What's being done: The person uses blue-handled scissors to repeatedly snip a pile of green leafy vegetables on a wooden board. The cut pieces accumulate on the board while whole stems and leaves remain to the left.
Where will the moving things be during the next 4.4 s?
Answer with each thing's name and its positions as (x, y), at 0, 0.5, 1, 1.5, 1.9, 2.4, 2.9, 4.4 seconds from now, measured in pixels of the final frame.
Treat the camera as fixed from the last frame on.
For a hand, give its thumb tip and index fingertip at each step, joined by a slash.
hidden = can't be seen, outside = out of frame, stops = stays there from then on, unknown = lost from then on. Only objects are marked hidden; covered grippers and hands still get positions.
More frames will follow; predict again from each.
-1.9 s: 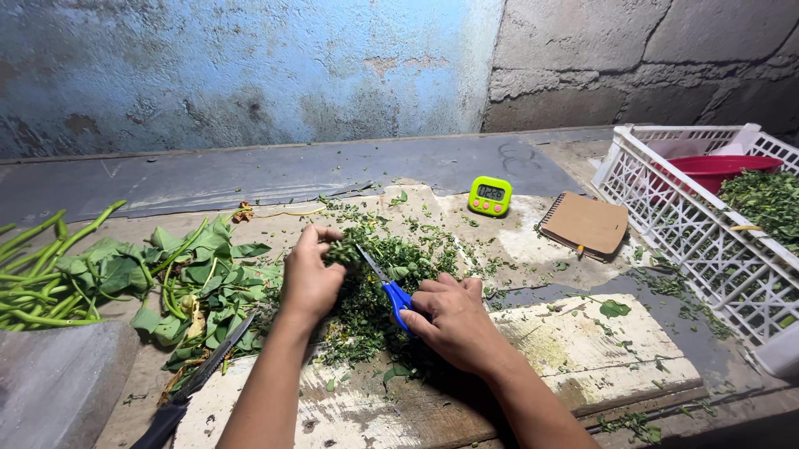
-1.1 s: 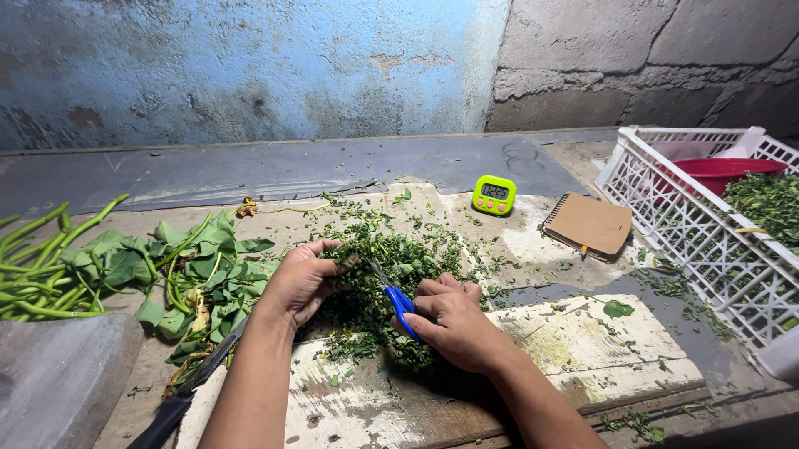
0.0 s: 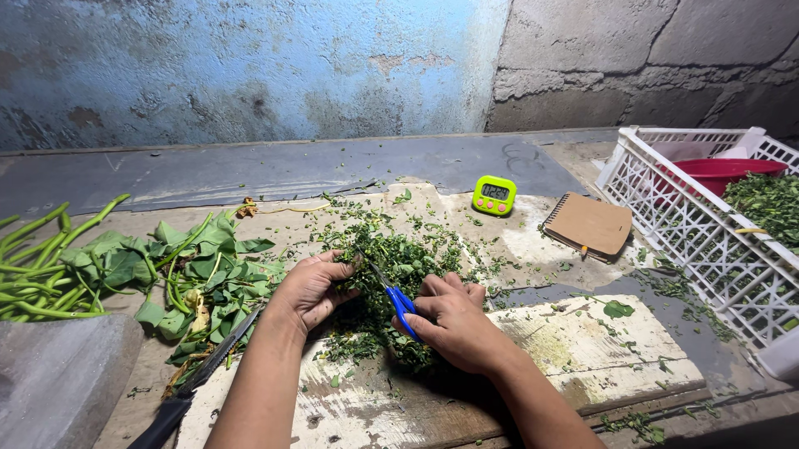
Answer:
blue-handled scissors: (391, 291) (395, 287) (391, 292) (392, 288) (392, 290) (395, 288) (394, 289) (431, 255)
bunch of chopped green leaves: (380, 281) (378, 281) (380, 282) (380, 283) (381, 283) (383, 283) (379, 284) (394, 290)
left hand: (354, 265)/(355, 251) (339, 255)/(333, 240) (348, 256)/(351, 245) (348, 256)/(350, 244) (344, 251)/(343, 236) (352, 262)/(352, 248) (337, 251)/(333, 239) (409, 276)/(397, 266)
right hand: (402, 324)/(409, 324) (408, 318)/(411, 320) (403, 329)/(419, 314) (406, 322)/(407, 320) (405, 328)/(421, 313) (406, 320)/(410, 321) (407, 323)/(422, 315) (431, 292)/(445, 288)

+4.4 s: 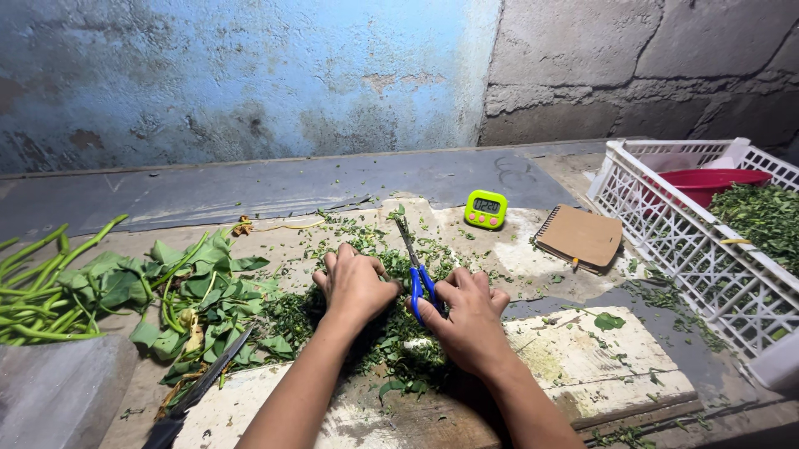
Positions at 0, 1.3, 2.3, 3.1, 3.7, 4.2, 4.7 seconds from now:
blue-handled scissors: (416, 268) (384, 305) (388, 297) (384, 300) stops
left hand: (395, 289)/(383, 279) (354, 275)/(366, 245) (350, 264)/(362, 265) (343, 255)/(347, 252) (341, 259)/(343, 251) stops
right hand: (416, 305)/(431, 300) (395, 334)/(397, 342) (400, 330)/(406, 341) (393, 339)/(406, 337) (392, 342)/(407, 339) (393, 334)/(404, 339) (389, 339)/(399, 328)

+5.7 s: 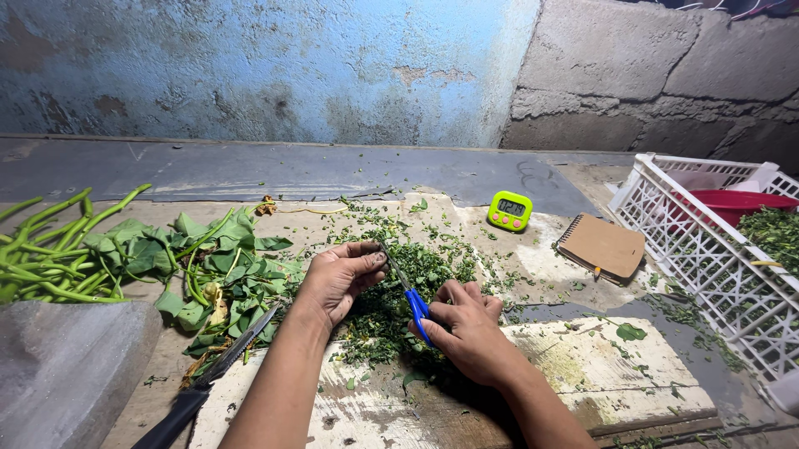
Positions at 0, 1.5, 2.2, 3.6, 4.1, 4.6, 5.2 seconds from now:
blue-handled scissors: (409, 291) (409, 293) (423, 281) (414, 295) (414, 294) (413, 299) (421, 284)
left hand: (375, 254)/(378, 246) (376, 259)/(374, 245) (416, 301)/(387, 253) (391, 272)/(390, 242) (387, 275)/(391, 240) (386, 289)/(390, 237) (377, 260)/(378, 233)
right hand: (421, 329)/(428, 330) (421, 331)/(428, 332) (430, 317)/(432, 314) (428, 334)/(431, 332) (428, 330)/(436, 332) (426, 337)/(434, 329) (430, 318)/(440, 322)

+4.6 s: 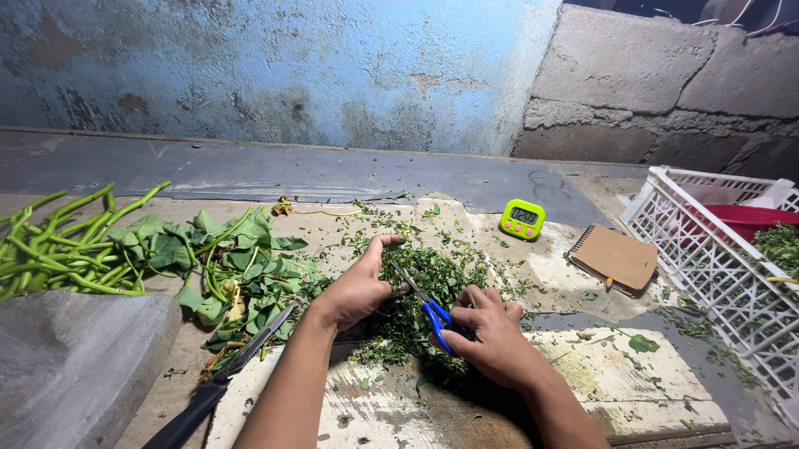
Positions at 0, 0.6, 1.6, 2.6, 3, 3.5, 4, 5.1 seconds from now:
blue-handled scissors: (427, 303) (436, 289) (424, 293) stops
left hand: (401, 292)/(406, 241) (394, 263)/(394, 237) (391, 240)/(412, 242) (385, 246)/(398, 241) (382, 243)/(399, 241) (387, 245)/(400, 245) (389, 242)/(405, 245) (404, 250)/(412, 252)
right hand: (440, 340)/(447, 334) (445, 322)/(453, 326) (432, 334)/(443, 322) (431, 333)/(445, 324) (434, 330)/(441, 324) (431, 335)/(445, 313) (435, 330)/(446, 330) (436, 329)/(443, 327)

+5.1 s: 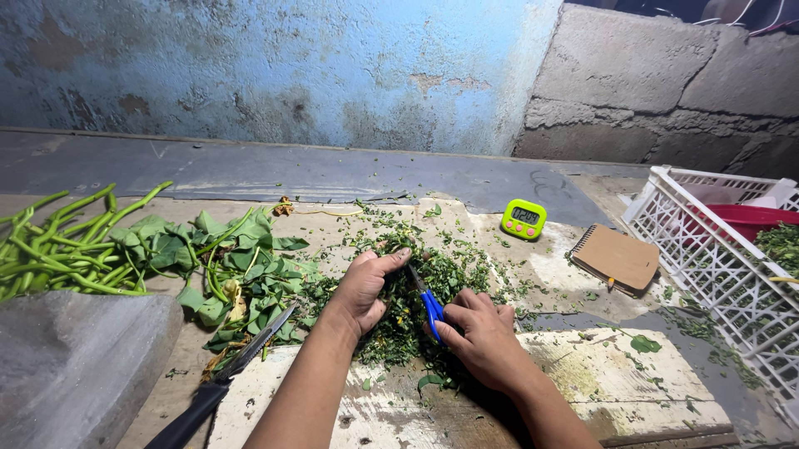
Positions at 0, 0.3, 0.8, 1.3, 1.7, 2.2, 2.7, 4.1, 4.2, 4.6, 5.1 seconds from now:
left hand: (405, 250)/(413, 252) (405, 253)/(403, 254) (409, 256)/(404, 256) (399, 242)/(404, 249) (385, 251)/(395, 248) (391, 261)/(390, 256) (390, 261)/(391, 259) (381, 242)/(386, 248) (385, 237)/(389, 243) (385, 240)/(373, 256) (383, 234)/(379, 252)

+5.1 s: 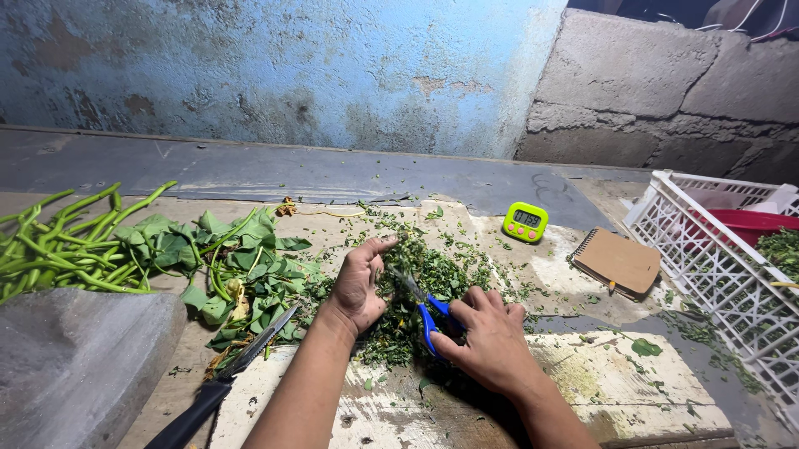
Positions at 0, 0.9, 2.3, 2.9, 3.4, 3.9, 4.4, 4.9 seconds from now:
blue-handled scissors: (424, 302) (423, 297) (430, 296) (437, 293) (439, 293) (461, 277) (474, 265) (459, 284)
bunch of chopped green leaves: (407, 291) (408, 288) (414, 299) (410, 293) (405, 294) (414, 307) (421, 307) (423, 298)
left hand: (386, 235)/(382, 253) (379, 236)/(396, 234) (411, 248)/(416, 250) (364, 228)/(383, 220) (389, 233)/(400, 231) (416, 266)/(416, 243) (458, 277)/(441, 254) (429, 271)/(433, 260)
right hand: (432, 339)/(449, 314) (435, 335)/(449, 326) (437, 332)/(451, 322) (441, 331)/(463, 310) (441, 325)/(457, 322) (458, 312)/(480, 304) (470, 300)/(481, 301) (459, 313)/(471, 324)

